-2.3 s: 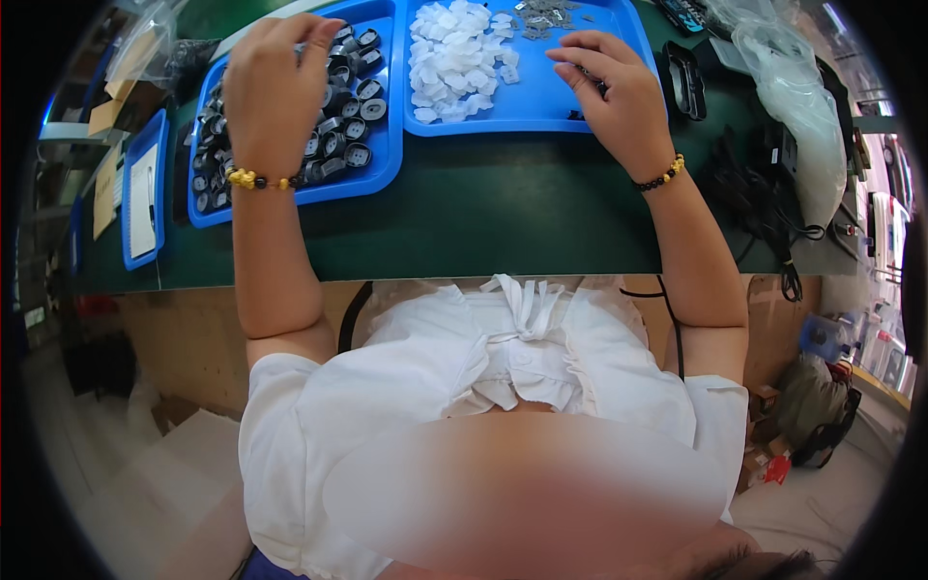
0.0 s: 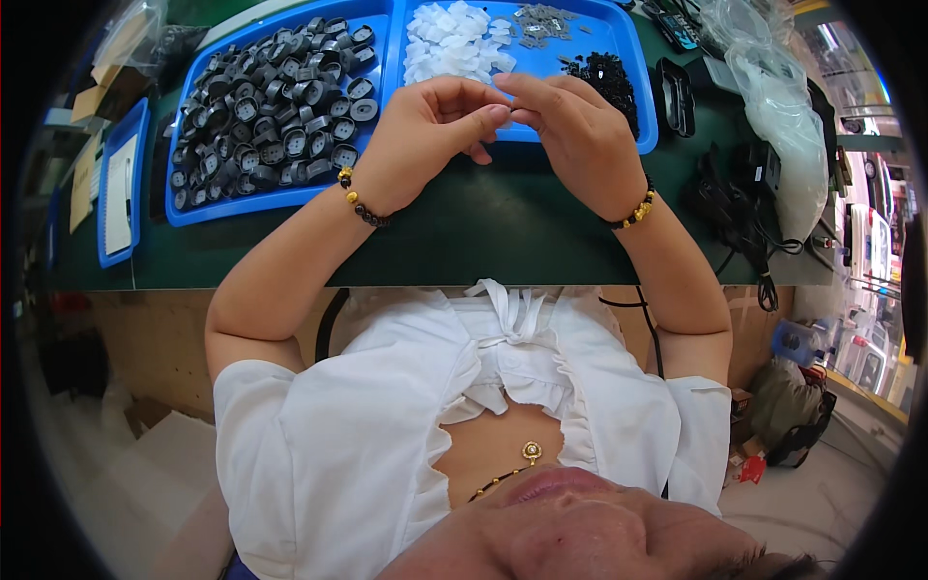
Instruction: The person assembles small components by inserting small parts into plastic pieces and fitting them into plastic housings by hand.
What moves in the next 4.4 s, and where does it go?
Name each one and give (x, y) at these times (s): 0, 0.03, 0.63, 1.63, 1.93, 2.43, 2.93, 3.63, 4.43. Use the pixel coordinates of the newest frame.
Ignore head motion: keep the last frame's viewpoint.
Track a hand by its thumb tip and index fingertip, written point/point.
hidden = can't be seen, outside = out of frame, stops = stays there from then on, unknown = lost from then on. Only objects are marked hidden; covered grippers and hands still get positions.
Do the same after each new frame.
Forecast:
small translucent white plastic piece: hidden hidden hidden (509, 99) (508, 99) (507, 104) (498, 102) (498, 100) (481, 101)
left hand: (499, 110)/(507, 105) (500, 112)/(507, 108) (499, 117)/(501, 112) (494, 114)/(506, 87) (492, 113)/(505, 89) (495, 117)/(504, 92) (492, 115)/(498, 88) stops
right hand: (529, 113)/(504, 88) (528, 115)/(501, 88) (513, 119)/(520, 104) (527, 105)/(535, 104) (524, 108)/(533, 109) (520, 112)/(536, 98) (521, 115)/(520, 83) (521, 115)/(522, 76) (577, 36)/(580, 31)

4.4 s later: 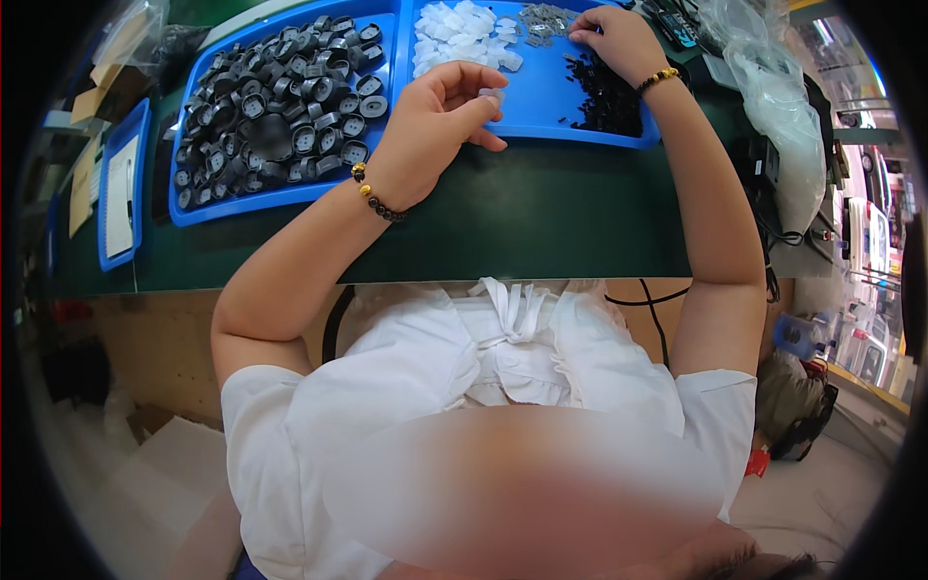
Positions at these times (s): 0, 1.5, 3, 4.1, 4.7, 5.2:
small translucent white plastic piece: (492, 99) (518, 103) (522, 122) (509, 109) hidden hidden
small grey metal plate: hidden (529, 107) (524, 125) hidden hidden hidden
dark grey plastic housing: hidden hidden hidden outside (540, 127) (540, 126)
left hand: (498, 102)/(504, 86) (498, 102)/(519, 87) (507, 123)/(526, 107) (526, 116)/(524, 104) (517, 113)/(522, 108) (527, 137)/(528, 126)
right hand: (581, 35)/(583, 30) (545, 115)/(543, 91) (536, 128)/(556, 113) outside (562, 123)/(543, 101) (545, 128)/(511, 87)

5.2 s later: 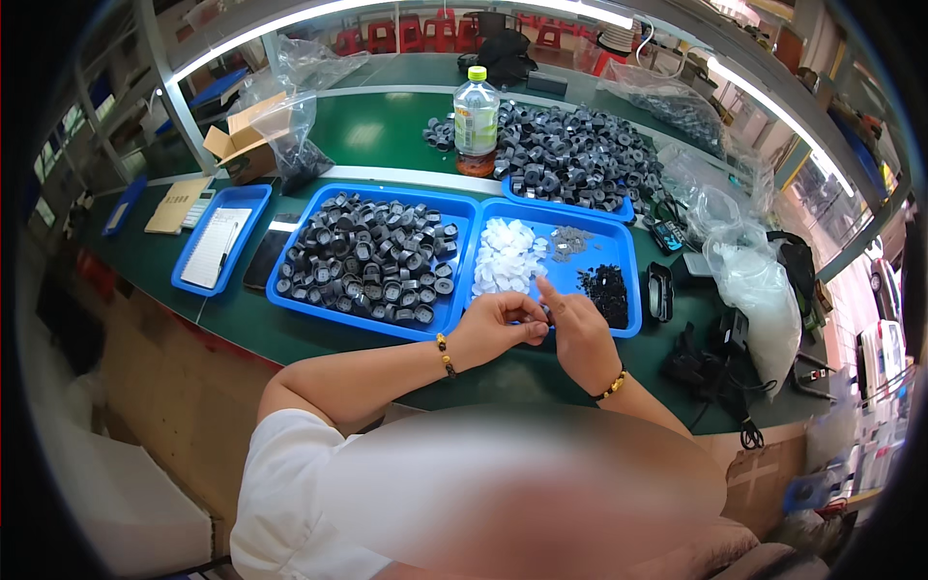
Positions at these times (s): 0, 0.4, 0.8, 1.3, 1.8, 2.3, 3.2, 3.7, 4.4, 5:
dark grey plastic housing: (550, 318) (551, 311) (557, 297) (545, 310) (545, 316) (545, 331) (535, 352) (521, 330) (511, 311) (526, 319)
left hand: (541, 325)/(543, 319) (534, 311)/(538, 306) (523, 294)/(533, 282) (536, 312)/(532, 307) (536, 314)/(529, 308) (538, 324)/(540, 322) (524, 354)/(538, 352) (524, 341)/(536, 336) (502, 317)/(525, 309) (522, 324)/(540, 315)
right hand: (554, 320)/(534, 289) (550, 316)/(550, 301) (553, 312)/(559, 284) (544, 324)/(548, 295) (541, 326)/(546, 303) (542, 341)/(544, 315) (538, 363)/(543, 332) (537, 359)/(539, 323) (631, 398)/(631, 363) (614, 410)/(613, 389)

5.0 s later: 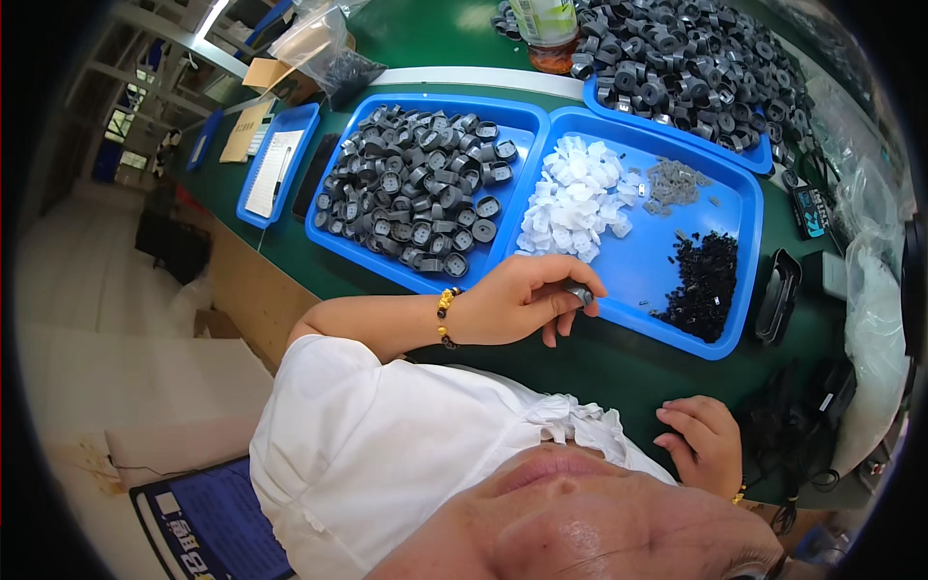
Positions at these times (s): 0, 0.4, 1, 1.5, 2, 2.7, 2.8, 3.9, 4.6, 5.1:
dark grey plastic housing: (580, 296) (574, 302) (580, 303) (571, 296) (573, 295) (520, 310) (519, 312) (459, 413) (462, 412) (473, 405)
left hand: (573, 302)/(601, 294) (569, 311)/(588, 315) (575, 308)/(605, 298) (569, 306)/(593, 302) (568, 308)/(596, 304) (542, 325)/(569, 317) (535, 336)/(568, 326) (498, 429)/(465, 537) (508, 439)/(489, 530) (524, 408)/(495, 528)

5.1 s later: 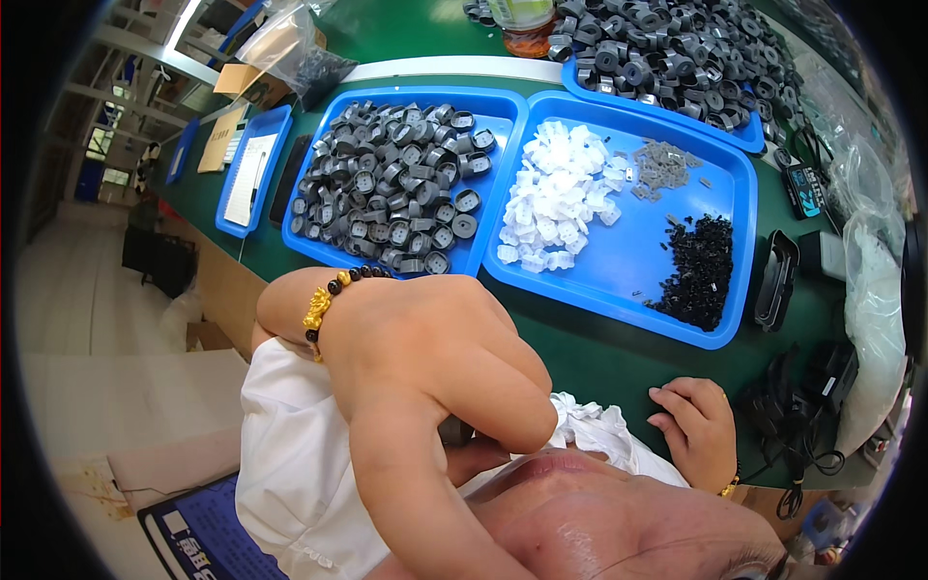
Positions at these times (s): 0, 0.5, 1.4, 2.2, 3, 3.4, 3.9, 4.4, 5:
dark grey plastic housing: (454, 431) (433, 441) (592, 254) (549, 271) hidden hidden hidden hidden hidden
left hand: (511, 427)/(484, 562) (501, 434)/(463, 562) (590, 269)/(613, 270) (543, 280)/(572, 298) (461, 159)/(488, 147) (436, 144)/(462, 142) (441, 130)/(464, 122) (405, 159)/(416, 147) (436, 153)/(442, 143)

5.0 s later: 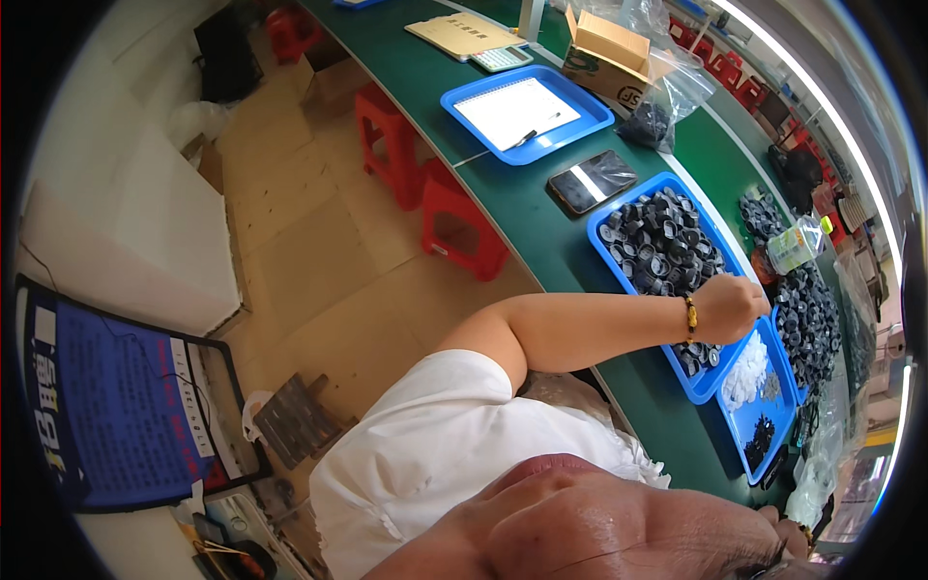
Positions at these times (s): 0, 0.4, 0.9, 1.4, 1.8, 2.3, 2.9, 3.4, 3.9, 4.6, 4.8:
dark grey plastic housing: hidden hidden hidden hidden hidden hidden hidden (748, 330) (749, 328) (744, 326) (731, 315)
left hand: (750, 318)/(756, 317) (749, 320)/(751, 317) (745, 323)/(754, 318) (748, 325)/(756, 322) (743, 320)/(754, 318) (728, 289)/(743, 288) (755, 325)/(773, 329) (748, 329)/(764, 330) (746, 325)/(762, 326) (740, 322)/(754, 322) (729, 312)/(743, 309)
right hand: outside outside outside (752, 565)/(794, 530) outside unknown

